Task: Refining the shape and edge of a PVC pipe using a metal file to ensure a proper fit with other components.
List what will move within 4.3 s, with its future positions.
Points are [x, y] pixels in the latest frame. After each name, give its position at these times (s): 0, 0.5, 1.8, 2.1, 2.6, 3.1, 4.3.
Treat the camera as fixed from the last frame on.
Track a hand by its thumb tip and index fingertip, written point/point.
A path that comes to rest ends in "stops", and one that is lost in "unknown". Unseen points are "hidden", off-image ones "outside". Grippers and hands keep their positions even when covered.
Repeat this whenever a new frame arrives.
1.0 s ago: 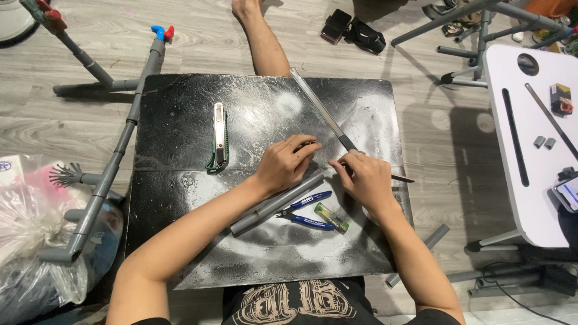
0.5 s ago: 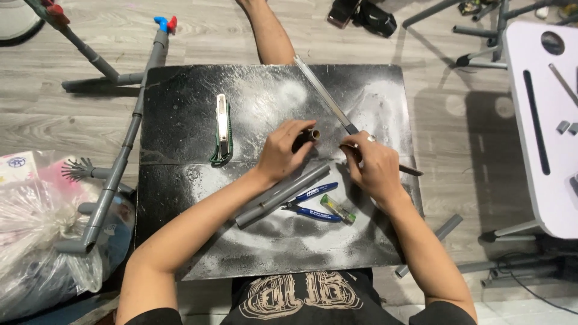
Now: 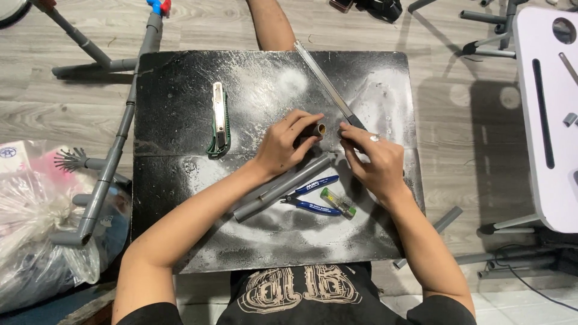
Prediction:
left hand: [317, 136]/[321, 119] [319, 139]/[325, 126] [319, 147]/[329, 131] [316, 142]/[328, 126] [317, 133]/[321, 119] stops
right hand: [347, 141]/[343, 137] [343, 136]/[341, 131] [332, 147]/[329, 136] [344, 139]/[343, 130] [340, 141]/[332, 128] [341, 145]/[338, 130] [340, 146]/[331, 132]

